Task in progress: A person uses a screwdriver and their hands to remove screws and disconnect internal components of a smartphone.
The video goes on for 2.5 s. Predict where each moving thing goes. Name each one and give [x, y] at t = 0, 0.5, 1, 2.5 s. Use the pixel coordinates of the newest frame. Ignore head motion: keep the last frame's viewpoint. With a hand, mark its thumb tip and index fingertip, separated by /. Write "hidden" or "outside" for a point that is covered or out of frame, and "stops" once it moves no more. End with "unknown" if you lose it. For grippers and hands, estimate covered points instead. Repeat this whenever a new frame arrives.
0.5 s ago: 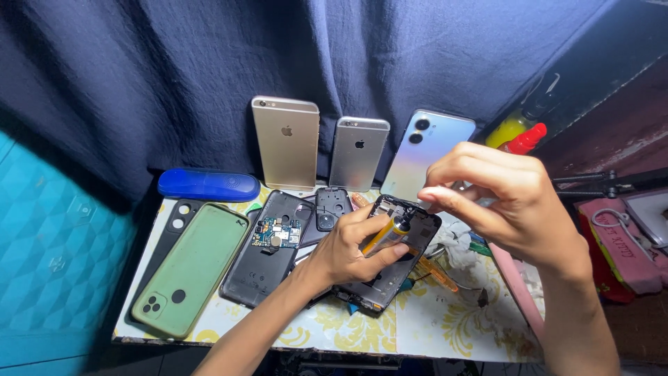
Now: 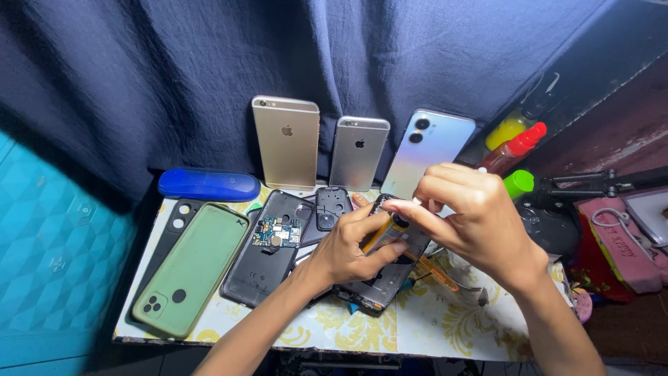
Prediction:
left hand: [402, 245]/[389, 238] [402, 244]/[385, 240] [397, 234]/[392, 226] [392, 231]/[388, 226]
right hand: [392, 206]/[432, 213] [388, 205]/[415, 209] [397, 202]/[405, 200] [379, 203]/[392, 185]

